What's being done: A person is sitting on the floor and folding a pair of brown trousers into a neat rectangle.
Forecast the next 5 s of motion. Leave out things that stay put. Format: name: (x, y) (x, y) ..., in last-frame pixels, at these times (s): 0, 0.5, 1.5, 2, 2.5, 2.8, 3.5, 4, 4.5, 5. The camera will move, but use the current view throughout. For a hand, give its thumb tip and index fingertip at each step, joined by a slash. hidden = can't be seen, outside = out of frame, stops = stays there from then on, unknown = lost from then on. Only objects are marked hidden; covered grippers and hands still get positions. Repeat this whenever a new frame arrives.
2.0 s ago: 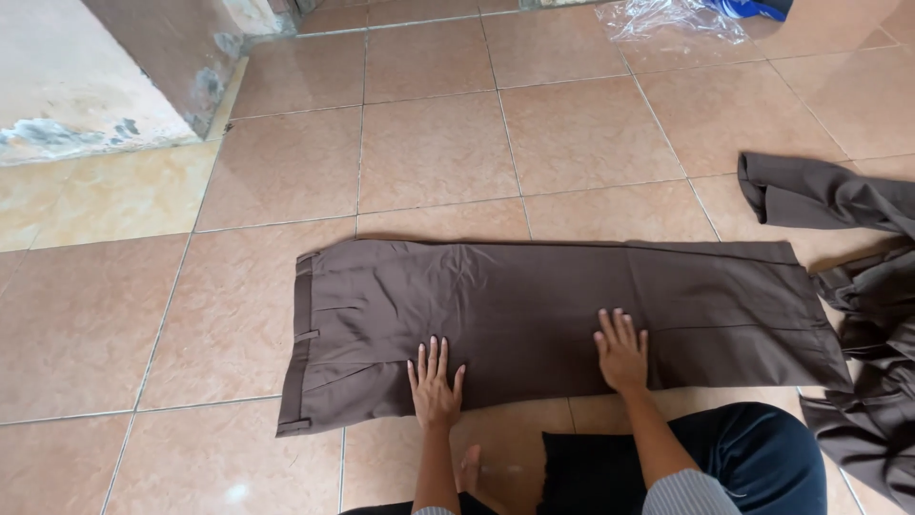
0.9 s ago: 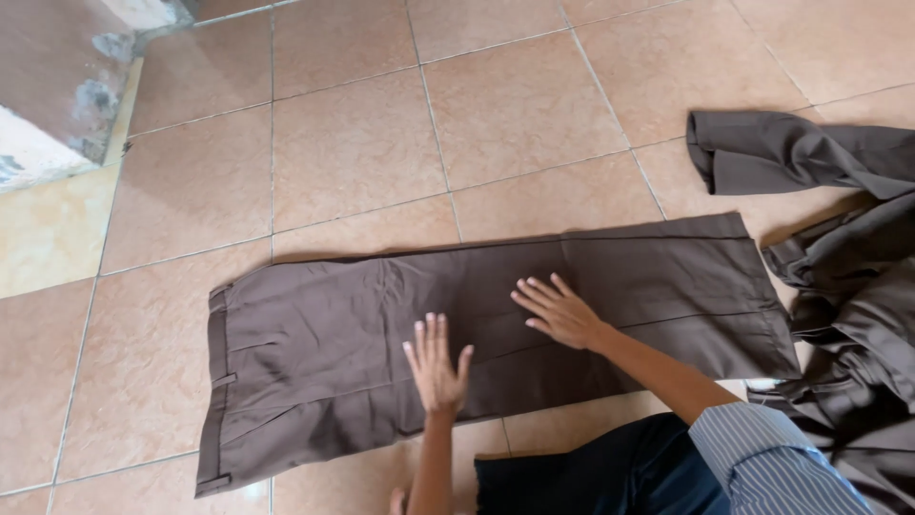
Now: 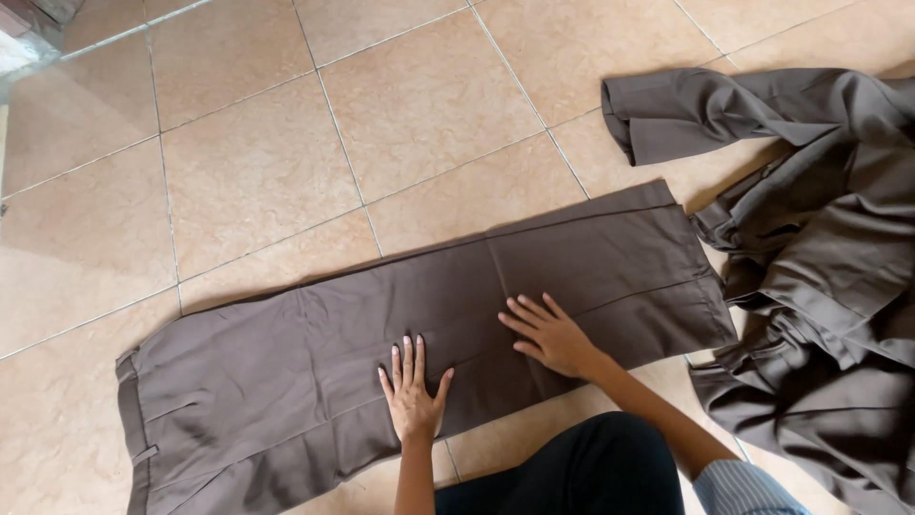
brown trousers: (429, 340) (424, 341) (428, 345) (436, 340) (446, 337) (441, 341) (442, 336) (449, 337) (434, 346) (427, 353)
left hand: (452, 373)/(417, 340) (454, 373)/(419, 340) (455, 371)/(420, 340) (460, 371)/(413, 341) (458, 371)/(410, 342) (457, 372)/(409, 343) (455, 368)/(412, 339) (435, 347)/(421, 314) (294, 346)/(260, 326) (325, 390)/(298, 355)
right hand: (522, 338)/(510, 304) (651, 262)/(658, 231) (689, 222)/(707, 214) (680, 196)/(698, 194) (703, 247)/(727, 233) (678, 244)/(701, 218) (567, 293)/(564, 259) (427, 335)/(419, 309) (435, 335)/(424, 309) (436, 336)/(427, 311)

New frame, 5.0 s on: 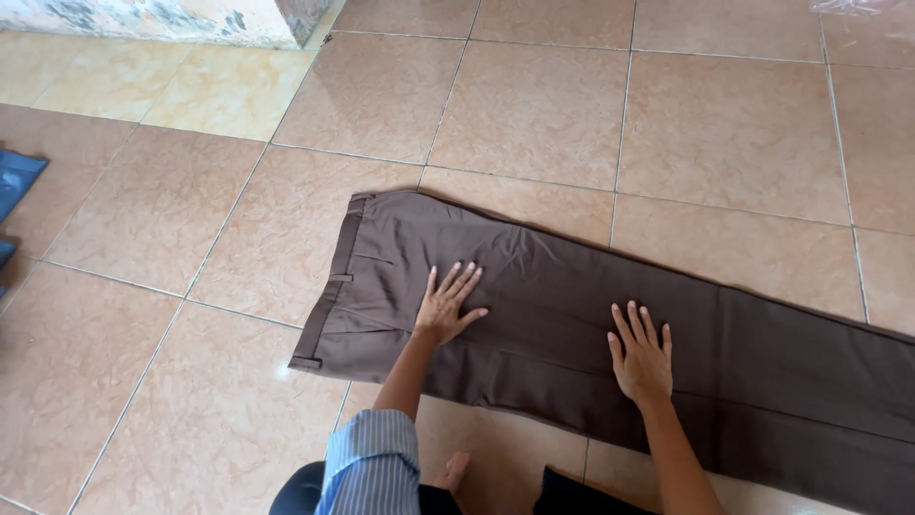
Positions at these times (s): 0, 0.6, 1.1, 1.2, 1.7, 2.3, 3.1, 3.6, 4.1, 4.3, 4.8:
brown trousers: (593, 340) (605, 348) (611, 351) (608, 349) (598, 350) (604, 352) (589, 347) (597, 348) (529, 333) (523, 329) (509, 315)
left hand: (487, 311)/(481, 270) (434, 299)/(418, 268) (476, 308)/(457, 277) (463, 314)/(445, 284) (533, 333)/(513, 299) (579, 369)/(559, 330) (573, 366)/(554, 328) (571, 365)/(551, 328) (646, 293)/(655, 290) (641, 311)/(628, 291) (544, 316)/(521, 299)
right hand: (611, 332)/(614, 305) (608, 341)/(611, 313) (607, 338)/(612, 309) (608, 336)/(613, 308) (606, 334)/(610, 305) (753, 306)/(766, 281) outside outside (664, 329)/(679, 321) (660, 330)/(650, 320) (669, 342)/(683, 319)

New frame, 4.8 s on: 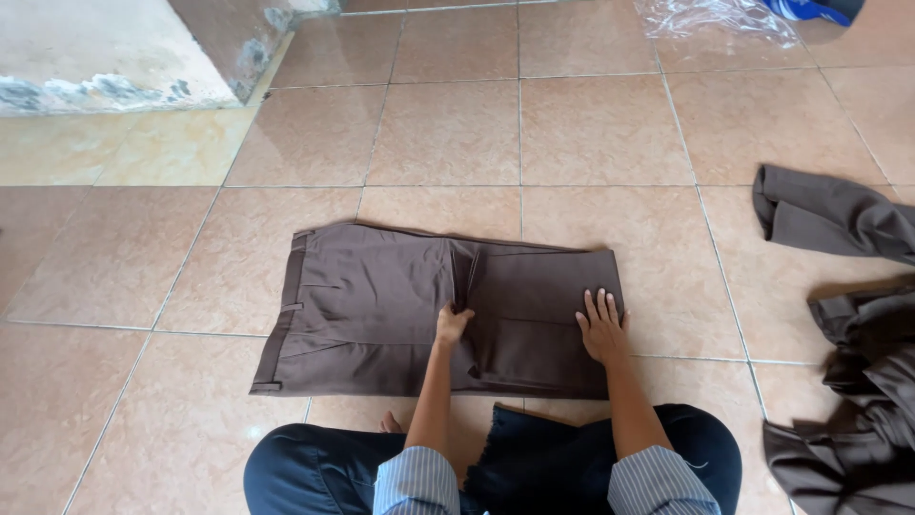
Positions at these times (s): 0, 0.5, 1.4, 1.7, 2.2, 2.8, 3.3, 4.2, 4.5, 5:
brown trousers: (446, 315) (442, 316) (447, 318) (452, 318) (547, 328) (504, 318) (507, 322) (534, 208) (500, 311) (504, 318)
left hand: (476, 310)/(456, 302) (453, 303)/(444, 299) (467, 324)/(457, 299) (460, 340)/(447, 316) (557, 316)/(565, 307) (444, 297)/(414, 281) (473, 322)/(442, 296) (430, 270)/(423, 251) (389, 317)/(376, 293) (470, 324)/(441, 302)
right hand: (577, 309)/(587, 291) (573, 314)/(583, 292) (597, 313)/(618, 302) (609, 313)/(622, 312) (635, 244)/(647, 243) (529, 291)/(533, 275) (550, 303)/(566, 282) (639, 272)/(643, 252) (649, 317)/(633, 313) (522, 324)/(521, 300)

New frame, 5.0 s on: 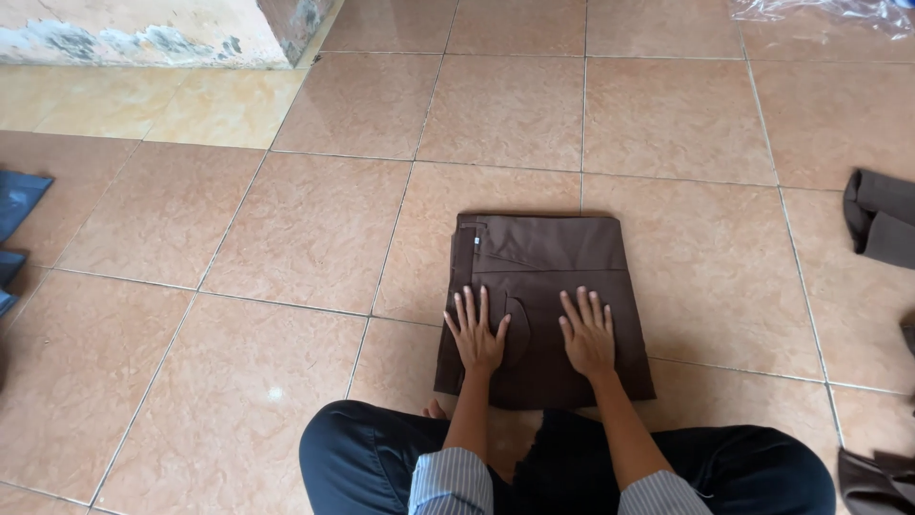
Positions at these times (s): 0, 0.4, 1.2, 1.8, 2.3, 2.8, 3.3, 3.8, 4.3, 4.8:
brown trousers: (543, 308) (540, 312) (511, 305) (284, 318) (249, 396) (315, 374) stops
left hand: (510, 311)/(481, 286) (469, 299)/(434, 311) (441, 264)/(433, 256) (229, 281)/(221, 271) (212, 353)/(206, 346) (213, 350)/(176, 323) (396, 313)/(381, 301) (563, 326)/(553, 310) (619, 357)/(613, 347) (609, 365)/(597, 362)
right hand: (563, 316)/(563, 291) (612, 308)/(635, 303) (580, 298)/(601, 285) (382, 283)/(392, 267) (373, 392)/(369, 380) (382, 386)/(377, 386) (486, 336)/(475, 326) (744, 320)/(728, 308) outside outside

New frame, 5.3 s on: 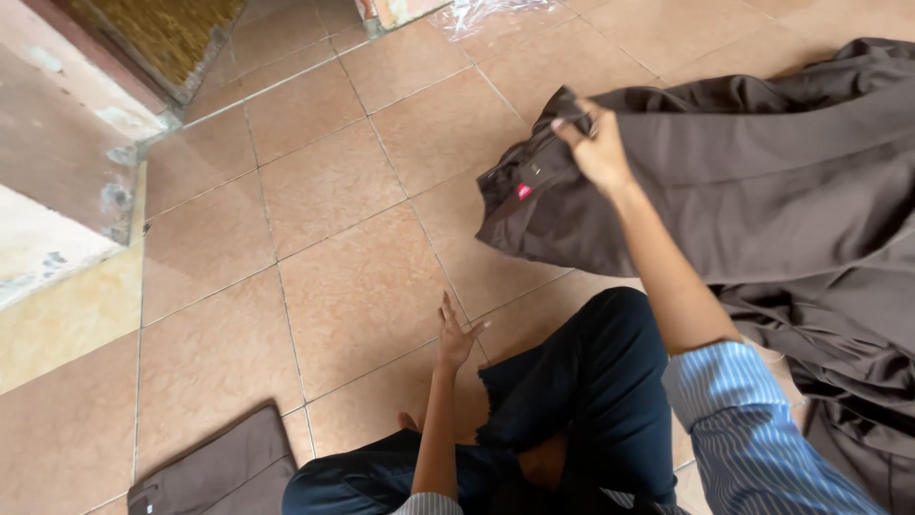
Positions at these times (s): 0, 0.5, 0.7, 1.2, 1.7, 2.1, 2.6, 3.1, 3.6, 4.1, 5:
brown trousers: (729, 186) (565, 268) (545, 281) (534, 295) (505, 317) (511, 325) (509, 336) (484, 269) (441, 270) (461, 304) (449, 312)
left hand: (488, 324)/(442, 296) (402, 307)/(417, 300) (421, 302)/(417, 306) (465, 346)/(448, 319) (381, 347)/(384, 326) (350, 354)/(352, 334) (332, 376)/(304, 327) (284, 315)/(271, 301) (300, 363)/(283, 366) (375, 379)/(374, 398) (325, 372)/(329, 381)
right hand: (557, 129)/(565, 115) (464, 277)/(471, 238) (466, 358)/(460, 327) (450, 325)/(454, 308) (530, 317)/(506, 290) (555, 319)/(549, 316) (531, 351)/(523, 313) (538, 212)/(539, 200) (503, 272)/(497, 268) (522, 362)/(500, 322) (558, 287)/(558, 291)

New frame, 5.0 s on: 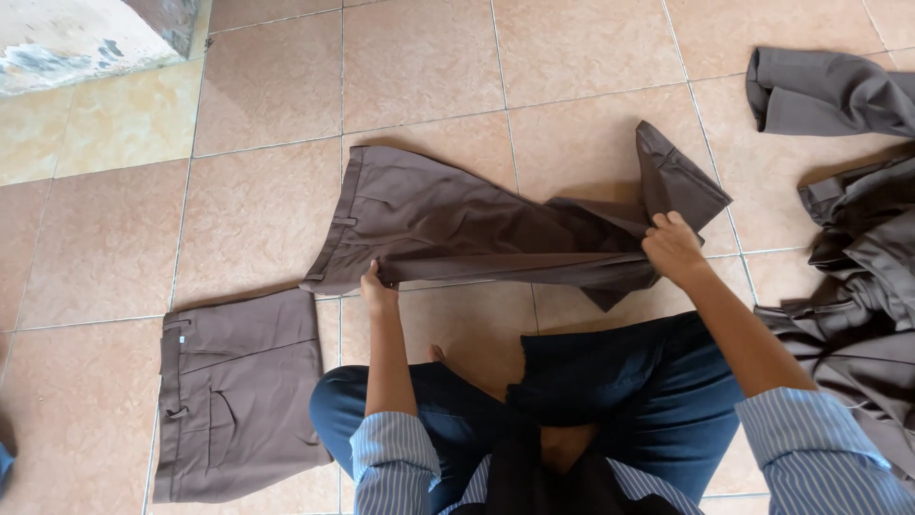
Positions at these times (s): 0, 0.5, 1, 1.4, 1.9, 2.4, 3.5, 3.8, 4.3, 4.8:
brown trousers: (522, 236) (540, 254) (556, 160) (544, 127) (525, 220) (556, 211) (572, 212) (568, 209) (564, 209) (556, 205)
left hand: (372, 256)/(373, 265) (350, 277)/(359, 276) (302, 179)/(307, 174) (296, 219)/(313, 210) (387, 286)/(353, 312) (398, 283)/(366, 298) (402, 281)/(372, 300) stops
right hand: (655, 247)/(651, 250) (763, 284)/(772, 249) (869, 62)/(863, 71) (766, 153)/(772, 128) (735, 232)/(742, 231) (788, 222)/(804, 212) (707, 144)/(710, 144) (665, 137)/(683, 107) (570, 163)/(582, 137) (491, 235)/(487, 208)

